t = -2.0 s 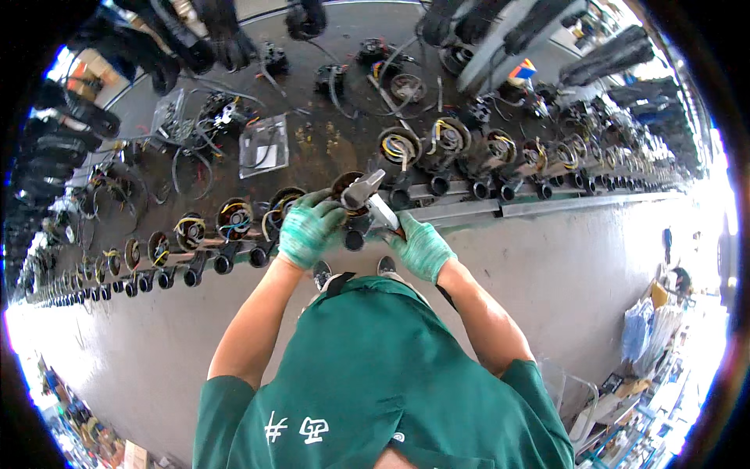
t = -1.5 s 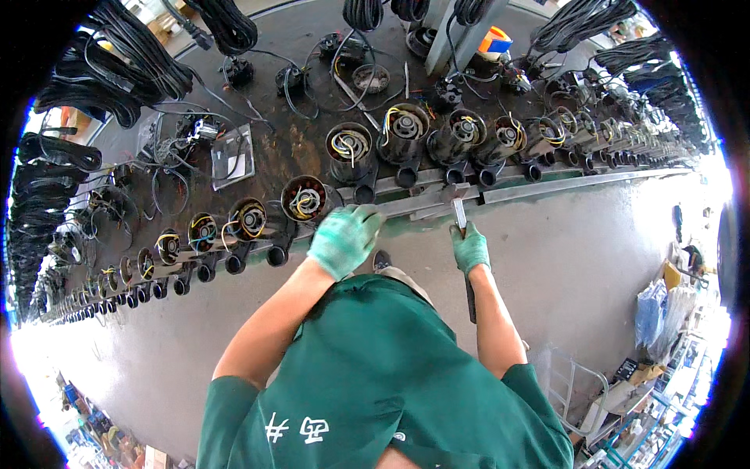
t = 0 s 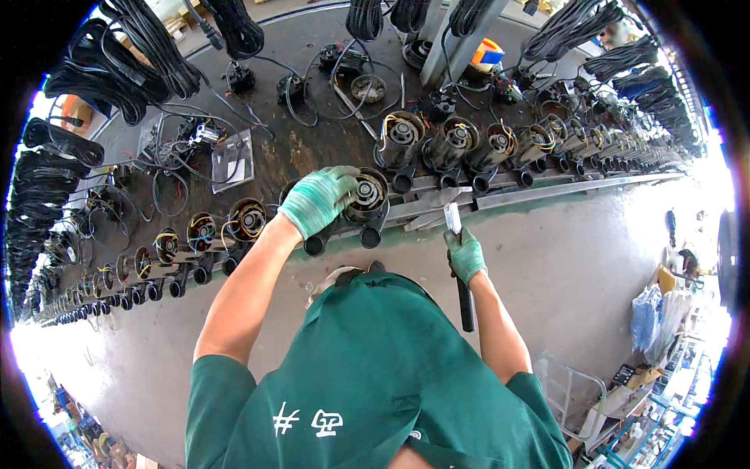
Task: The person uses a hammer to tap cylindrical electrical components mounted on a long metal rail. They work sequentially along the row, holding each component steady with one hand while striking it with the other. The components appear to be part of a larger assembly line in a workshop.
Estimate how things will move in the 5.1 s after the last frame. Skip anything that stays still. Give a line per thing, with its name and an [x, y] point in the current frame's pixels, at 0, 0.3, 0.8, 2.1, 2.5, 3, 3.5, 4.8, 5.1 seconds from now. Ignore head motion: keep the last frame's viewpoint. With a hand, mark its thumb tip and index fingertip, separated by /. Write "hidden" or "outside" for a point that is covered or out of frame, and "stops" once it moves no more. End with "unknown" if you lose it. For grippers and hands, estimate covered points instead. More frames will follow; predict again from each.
steel hammer with black grip: [454, 222] [420, 204] [416, 193] [398, 209] [432, 208] [510, 220] [506, 221] [468, 181] [451, 195]
cylindrical motor housing with wires: [367, 196] [365, 196] [367, 195] [367, 198] [367, 192] [350, 190] stops
cylindrical motor housing with wires: [401, 137] [401, 137] [401, 137] [401, 137] [401, 137] [401, 137] [393, 178] [417, 185] [418, 184]
left hand: [352, 195]/[354, 183] [350, 170]/[344, 164] [360, 174]/[350, 169] [362, 173]/[358, 172] [356, 173]/[352, 166] [414, 206]/[413, 188] [409, 228]/[405, 224] [399, 199]/[403, 188] [398, 197]/[405, 185]
right hand: [444, 233]/[450, 239] [413, 233]/[424, 227] [408, 225]/[422, 215] [399, 231]/[413, 224] [428, 229]/[439, 224] [504, 232]/[509, 234] [501, 232]/[504, 230] [470, 205]/[478, 196] [455, 215]/[464, 204]

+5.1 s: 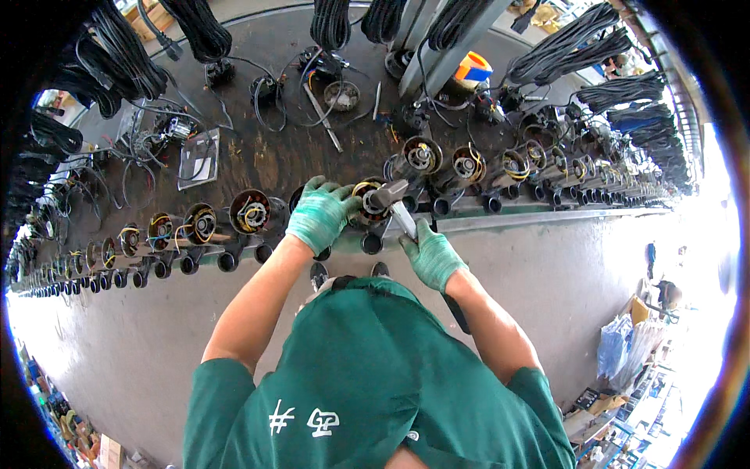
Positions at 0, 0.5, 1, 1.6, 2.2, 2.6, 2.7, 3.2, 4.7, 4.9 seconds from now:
steel hammer with black grip: [403, 218] [401, 219] [407, 209] [406, 220] [481, 237] [477, 244] [477, 245] [476, 245] [476, 216] [457, 208]
cylindrical motor housing with wires: [373, 202] [371, 203] [371, 204] [373, 205] [373, 203] [357, 201] stops
cylindrical motor housing with wires: [418, 158] [418, 158] [418, 158] [418, 158] [418, 158] [383, 161] [382, 163] [396, 202] [418, 202] [422, 199]
left hand: [349, 215]/[357, 202] [350, 216]/[357, 204] [350, 213]/[356, 201] [345, 218]/[358, 203] [365, 210]/[370, 194] [400, 226]/[394, 211] [399, 222]/[393, 212] [411, 251]/[405, 245] [414, 178]/[406, 175] [416, 179]/[407, 176]
right hand: [404, 239]/[416, 228] [405, 240]/[417, 230] [412, 235]/[423, 222] [403, 241]/[421, 225] [473, 247]/[479, 249] [473, 252]/[476, 253] [472, 254]/[474, 255] [470, 256]/[472, 257] [465, 233]/[474, 218] [459, 229]/[468, 220]

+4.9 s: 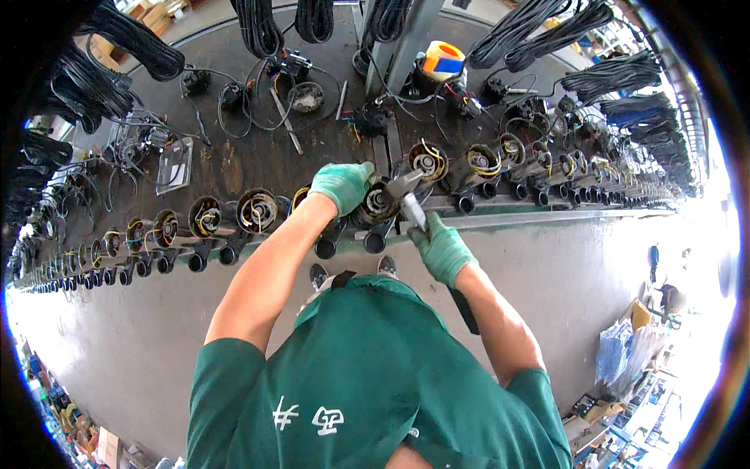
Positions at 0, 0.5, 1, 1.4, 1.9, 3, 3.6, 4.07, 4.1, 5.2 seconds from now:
steel hammer with black grip: [412, 210] [406, 218] [440, 230] [495, 232] [491, 236] [494, 231] [482, 223] [479, 219] [475, 222] [459, 222]
cylindrical motor housing with wires: [427, 163] [427, 163] [427, 163] [427, 163] [399, 194] [432, 211] stops
left hand: [370, 181]/[362, 177] [367, 183]/[362, 181] [370, 179]/[366, 172] [420, 214]/[421, 201] [407, 246]/[408, 238] [430, 186]/[428, 182] [428, 189]/[427, 184] [424, 189]/[423, 182] [424, 189]/[422, 183] [432, 188]/[425, 184]
right hand: [413, 233]/[426, 222] [406, 241]/[420, 228] [434, 246]/[448, 237] [489, 243]/[494, 244] [487, 246]/[491, 243] [489, 251]/[495, 241] [477, 243]/[485, 234] [473, 240]/[481, 227] [471, 242]/[479, 230] [461, 241]/[469, 231]

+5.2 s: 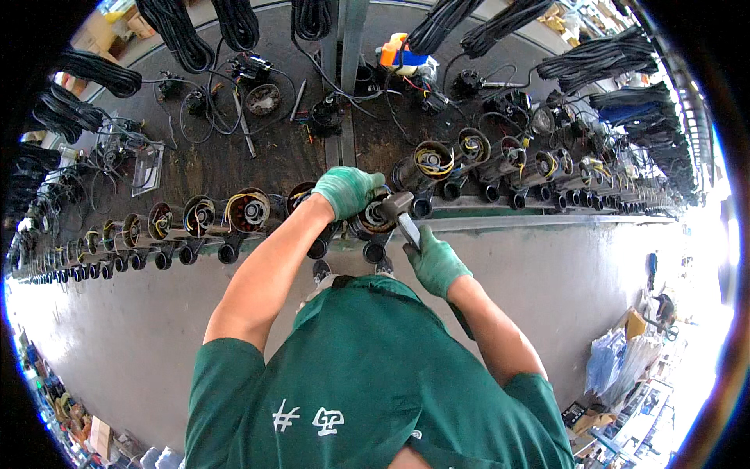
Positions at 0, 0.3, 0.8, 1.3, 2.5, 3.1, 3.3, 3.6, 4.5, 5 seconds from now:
steel hammer with black grip: [408, 226] [413, 223] [410, 231] [490, 235] [486, 236] [489, 218] [454, 223] [476, 210] [452, 219] [471, 230]
cylindrical motor housing with wires: [429, 163] [429, 163] [429, 163] [429, 163] [432, 205] stops
left hand: [378, 190]/[373, 185] [374, 190]/[371, 186] [378, 191]/[378, 187] [389, 191]/[392, 176] [442, 229]/[437, 201] [410, 217]/[412, 203] [410, 219]/[410, 207] [411, 218]/[409, 209] [407, 217]/[412, 202] [413, 220]/[414, 204]
right hand: [408, 247]/[420, 236] [409, 245]/[421, 236] [406, 250]/[418, 241] [485, 247]/[491, 246] [481, 246]/[484, 245] [488, 243]/[492, 231] [459, 245]/[466, 236] [473, 240]/[484, 214] [453, 240]/[465, 232] [466, 248]/[474, 242]

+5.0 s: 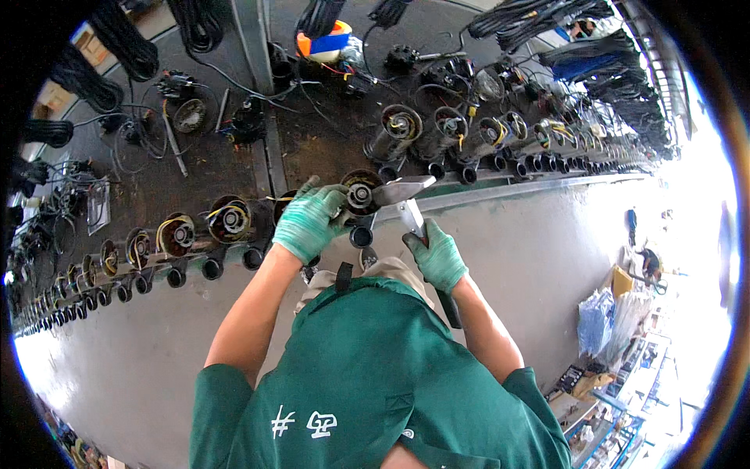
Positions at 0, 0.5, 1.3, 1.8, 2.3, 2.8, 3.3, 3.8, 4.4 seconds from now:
steel hammer with black grip: [412, 217] [472, 214] [467, 218] [477, 205] [456, 199] [464, 199] [477, 199] [462, 195] [481, 201]
cylindrical motor housing with wires: [397, 129] [397, 129] [385, 192] [414, 187] stops
left hand: [344, 215]/[342, 198] [411, 210]/[408, 190] [396, 241]/[394, 234] [406, 200]/[402, 165] [394, 178]/[393, 170] [398, 174]/[390, 168] [399, 172]/[391, 168] [396, 172]/[391, 168] [386, 172]/[385, 161]
right hand: [408, 237]/[419, 229] [467, 227]/[474, 227] [466, 230]/[470, 224] [473, 222]/[474, 223] [460, 224]/[464, 216] [464, 223]/[471, 213] [471, 219]/[477, 201] [461, 218]/[467, 205] [478, 218]/[482, 211]

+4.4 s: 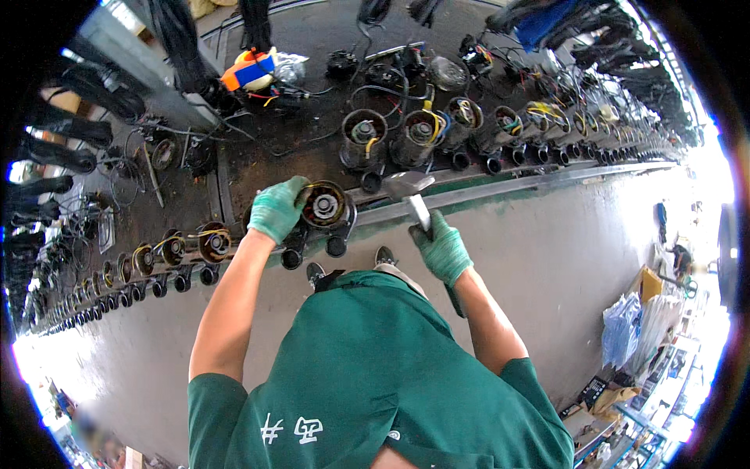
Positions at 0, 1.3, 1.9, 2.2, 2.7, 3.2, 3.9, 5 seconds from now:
steel hammer with black grip: [418, 210] [470, 220] [467, 205] [443, 184] [413, 189] [421, 188] [425, 185] [412, 204]
cylindrical motor housing with wires: [363, 136] [356, 176] [378, 185] [379, 183] [380, 182] [383, 183] stops
left hand: [303, 192]/[303, 180] [379, 236]/[377, 227] [384, 207]/[364, 160] [380, 221]/[386, 195] [374, 217]/[386, 203] [375, 218]/[386, 204] [377, 214]/[389, 202] [377, 220]/[392, 208]
right hand: [413, 231]/[423, 222] [464, 232]/[470, 230] [460, 223]/[464, 227] [439, 210]/[446, 208] [417, 213]/[429, 204] [422, 214]/[434, 205] [421, 209]/[432, 207] [417, 218]/[430, 207]

